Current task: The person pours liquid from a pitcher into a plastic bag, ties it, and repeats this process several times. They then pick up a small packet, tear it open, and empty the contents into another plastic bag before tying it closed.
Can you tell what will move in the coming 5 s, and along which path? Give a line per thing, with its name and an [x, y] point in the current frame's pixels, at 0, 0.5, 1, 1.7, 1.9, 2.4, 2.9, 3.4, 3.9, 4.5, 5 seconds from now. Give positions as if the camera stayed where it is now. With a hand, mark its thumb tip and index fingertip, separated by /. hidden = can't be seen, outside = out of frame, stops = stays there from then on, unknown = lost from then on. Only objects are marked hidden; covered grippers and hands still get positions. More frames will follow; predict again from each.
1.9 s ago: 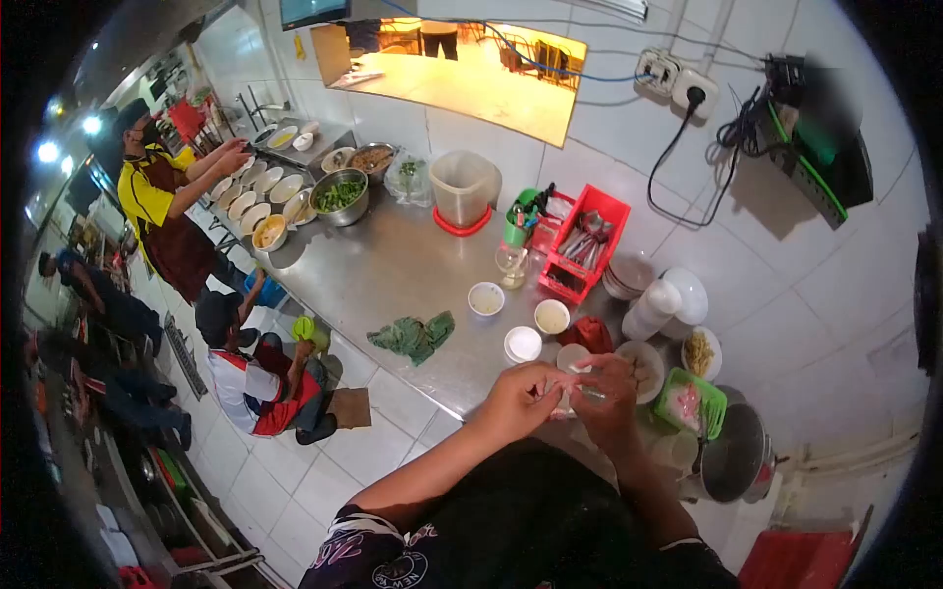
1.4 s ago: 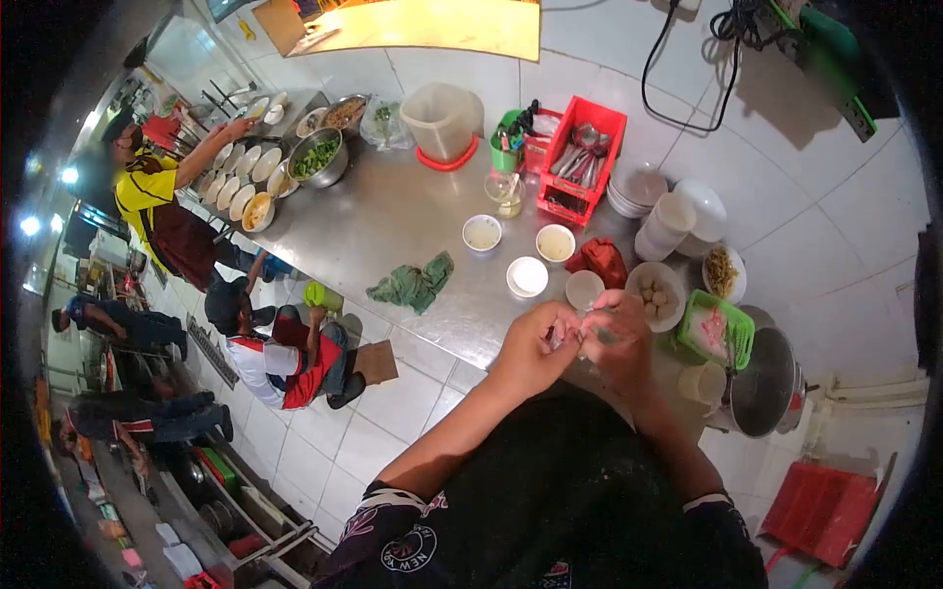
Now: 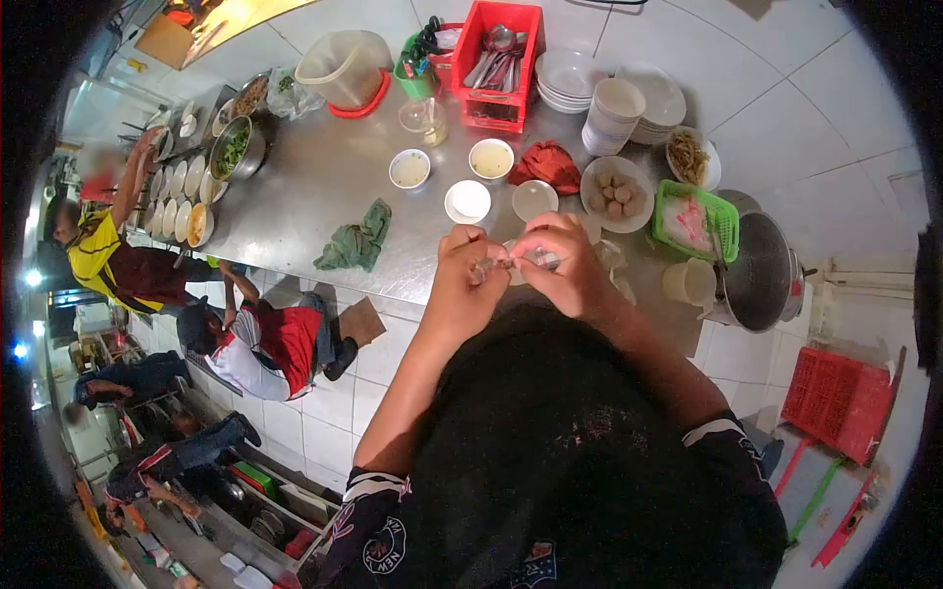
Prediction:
red-labelled packet of plastic bags: [492, 294] [492, 294] [492, 294] hidden hidden hidden hidden hidden hidden [544, 258] [519, 249]
knotted clear bag of liquid: [510, 261] [491, 261] [482, 260] [502, 252] [510, 242] [532, 234] [537, 261] [542, 268] [563, 265] [619, 277] hidden
left hand: [503, 271]/[500, 260] [492, 264]/[494, 253] [483, 258]/[480, 250] [502, 255]/[497, 237] [507, 247]/[502, 227] [523, 241]/[522, 222] [524, 246]/[530, 228] [517, 257]/[523, 241] [548, 272]/[566, 259] [526, 268]/[527, 250] [507, 266]/[502, 259]
right hand: [523, 269]/[521, 253] [510, 276]/[509, 257] [496, 263]/[501, 252] [511, 247]/[526, 244] [511, 240]/[526, 235] [530, 230]/[536, 229] [534, 241]/[543, 236] [542, 239]/[553, 256] [574, 265]/[573, 272] [634, 282]/[638, 289] [790, 349]/[758, 338]

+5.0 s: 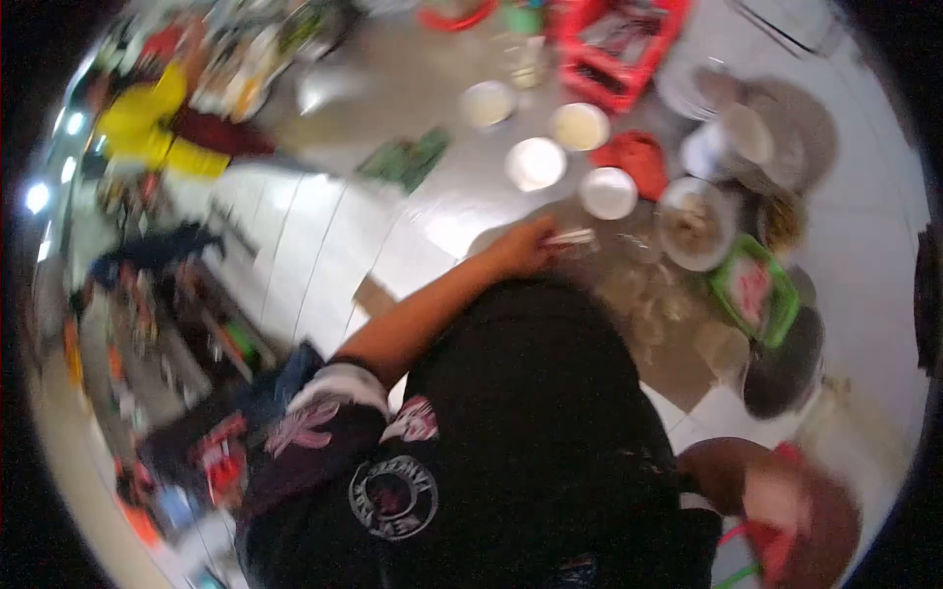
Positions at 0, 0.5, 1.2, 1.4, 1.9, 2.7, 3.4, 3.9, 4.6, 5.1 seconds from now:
red-labelled packet of plastic bags: [570, 239] [483, 270] [376, 401] [365, 414] [359, 420] [362, 406] [357, 396] [351, 415] [427, 385] [495, 363]
left hand: [550, 250]/[548, 241] [467, 293]/[464, 280] [381, 414]/[371, 412] [372, 425]/[363, 423] [362, 430]/[353, 427] [366, 419]/[358, 418] [360, 411]/[353, 410] [345, 423]/[337, 419] [412, 400]/[410, 384] [493, 370]/[505, 353]
right hand: [751, 555]/[734, 536] [676, 467]/[635, 441] [433, 420]/[433, 405] [424, 435]/[425, 420] [417, 451]/[420, 439] [388, 531]/[384, 521] outside outside [443, 394]/[452, 383] [523, 361]/[518, 350]

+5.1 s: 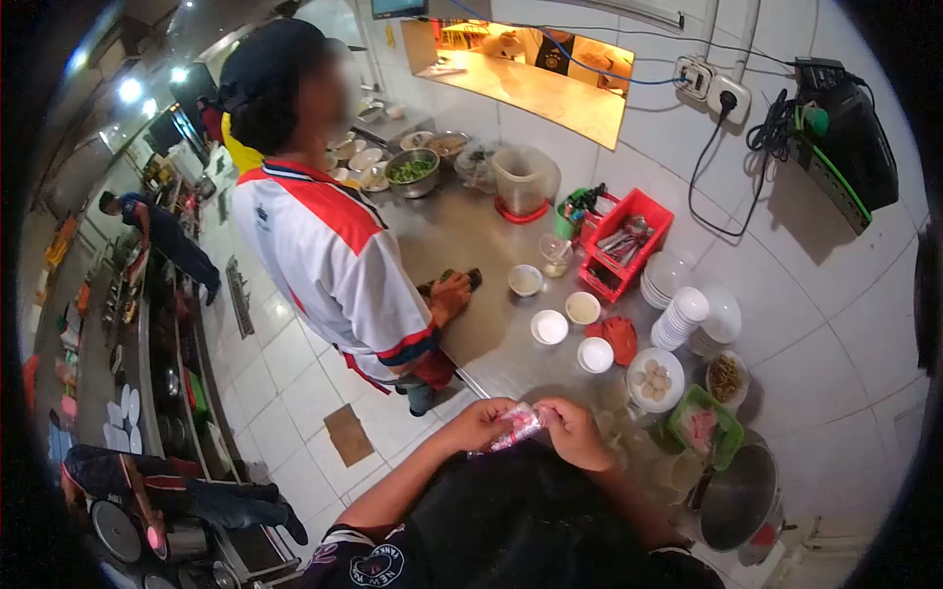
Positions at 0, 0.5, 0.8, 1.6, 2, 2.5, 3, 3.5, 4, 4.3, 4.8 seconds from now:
red-labelled packet of plastic bags: [516, 426] [568, 401] [572, 400] [554, 400] stops
small clear plastic bag: hidden [609, 392] [621, 385] [595, 418] [515, 403] [393, 432] [311, 451] [353, 452] [420, 431] [485, 422] [527, 392]
left hand: [516, 428]/[525, 419] [571, 399]/[580, 400] [570, 397]/[569, 405] [583, 391]/[588, 378] [504, 398]/[506, 404] [355, 429]/[361, 433] [288, 463]/[293, 467] [317, 443]/[317, 446] [427, 418]/[423, 423] [477, 412]/[480, 416] [514, 388]/[514, 386]
right hand: [546, 410]/[541, 407] [639, 388]/[632, 390] [678, 369]/[669, 372] [614, 390]/[614, 390] [517, 407]/[519, 403] [426, 405]/[425, 404] [334, 426]/[338, 429] [385, 434]/[383, 438] [420, 432]/[430, 429] [490, 418]/[490, 416] [526, 409]/[527, 406]

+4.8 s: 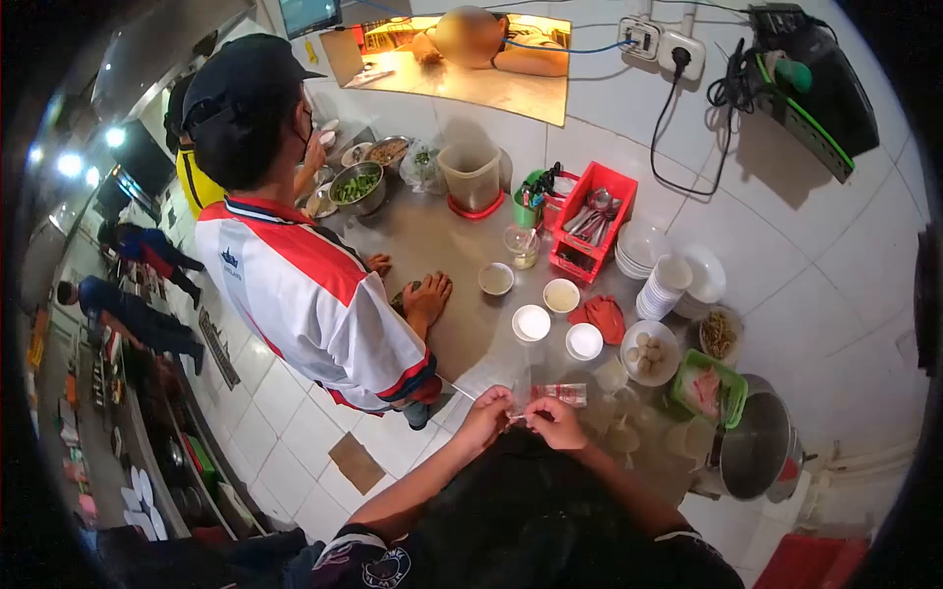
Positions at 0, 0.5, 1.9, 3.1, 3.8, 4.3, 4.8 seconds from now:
small clear plastic bag: [523, 401] [567, 374] [560, 365] [560, 332] [537, 320] [550, 321] [550, 314]
left hand: [510, 399]/[509, 397] [558, 367]/[562, 370] [557, 356]/[561, 355] [559, 340]/[564, 316] [543, 329]/[546, 303] [553, 334]/[559, 306] [552, 322]/[555, 296]
right hand: [526, 418]/[526, 414] [577, 380]/[577, 381] [565, 356]/[562, 354] [567, 332]/[559, 334] [513, 273]/[473, 288] [530, 270]/[503, 288] [530, 299]/[520, 293]

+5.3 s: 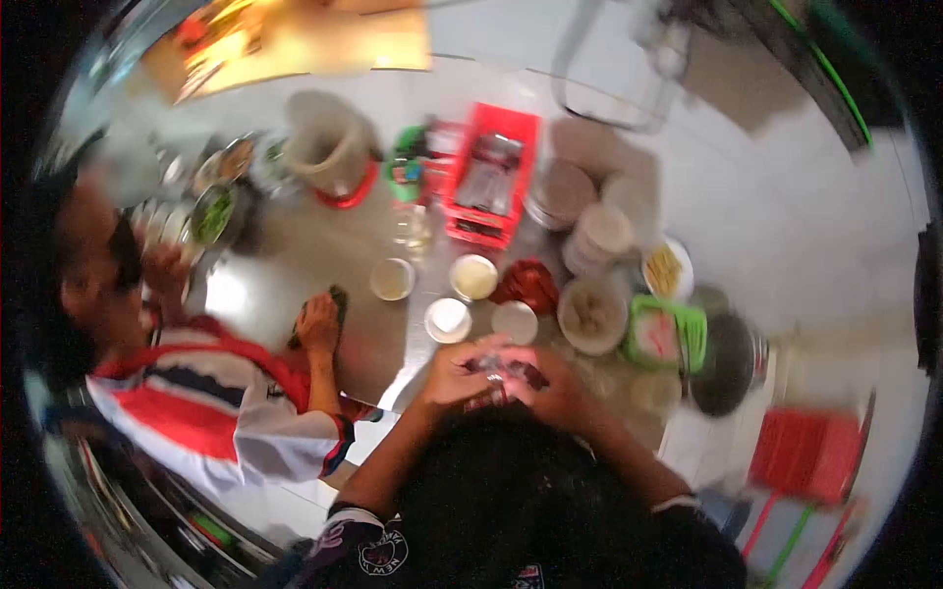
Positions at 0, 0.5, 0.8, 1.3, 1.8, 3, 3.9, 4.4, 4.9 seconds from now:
translucent plastic pitcher: [654, 393] [654, 393] [654, 393] [656, 387] [673, 397] [582, 429] [573, 423] [585, 410] [578, 405]
small clear plastic bag: [498, 371] [556, 389] [560, 391] [553, 396] [561, 398] [536, 405] [530, 397] [542, 388] [538, 386]
left hand: [501, 375]/[505, 338] [542, 398]/[561, 373] [556, 392]/[569, 369] [544, 390]/[556, 362] [554, 403]/[567, 371] [555, 424]/[547, 387] [551, 422]/[545, 381] [559, 411]/[556, 369] [556, 409]/[552, 370]
right hand: [513, 387]/[509, 355] [568, 404]/[578, 364] [667, 406]/[675, 395] [668, 399]/[663, 404] [711, 400]/[708, 407] [637, 406]/[657, 412] [627, 402]/[643, 406] [638, 391]/[653, 395] [624, 388]/[640, 389]

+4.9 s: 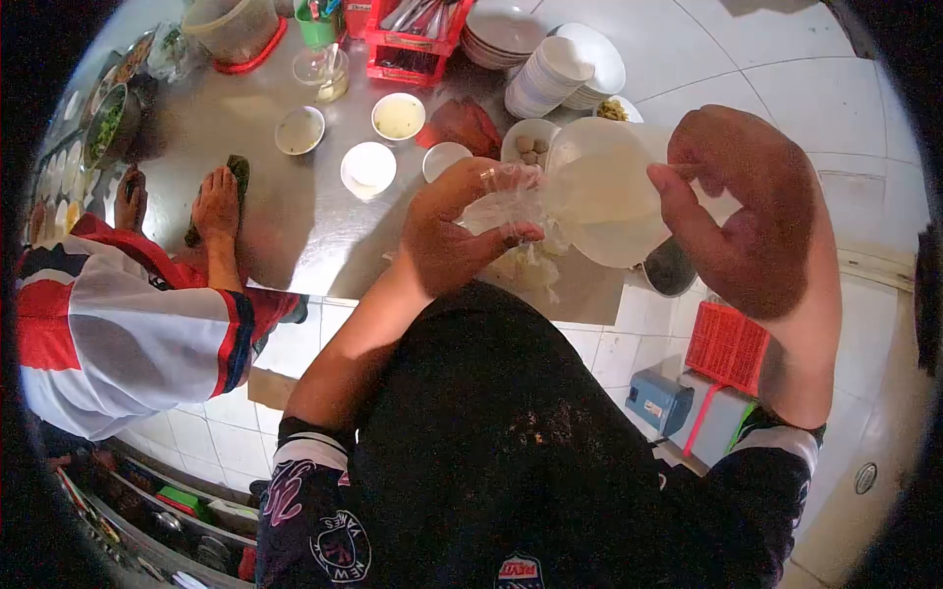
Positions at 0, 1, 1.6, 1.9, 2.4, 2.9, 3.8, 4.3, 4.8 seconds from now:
translucent plastic pitcher: [609, 193] [616, 205] [633, 203] [663, 211] [649, 265] [606, 254] [610, 257] [657, 255] [646, 266]
small clear plastic bag: [508, 205] [517, 206] [534, 203] [559, 203] [572, 216] [451, 194] [487, 253] [520, 260] [543, 252]
left hand: [536, 237]/[528, 180] [541, 237]/[537, 182] [556, 236]/[554, 178] [583, 239]/[577, 181] [591, 222]/[600, 201] [462, 155]/[454, 153] [486, 259]/[455, 195] [520, 271]/[531, 220] [565, 280]/[567, 228]
right hand: [669, 175]/[695, 174] [673, 184]/[691, 171] [683, 188]/[700, 181] [714, 197]/[735, 195] [690, 290]/[685, 290] [618, 277]/[614, 281] [603, 294]/[619, 283] [680, 295]/[691, 277] [698, 317]/[710, 270]

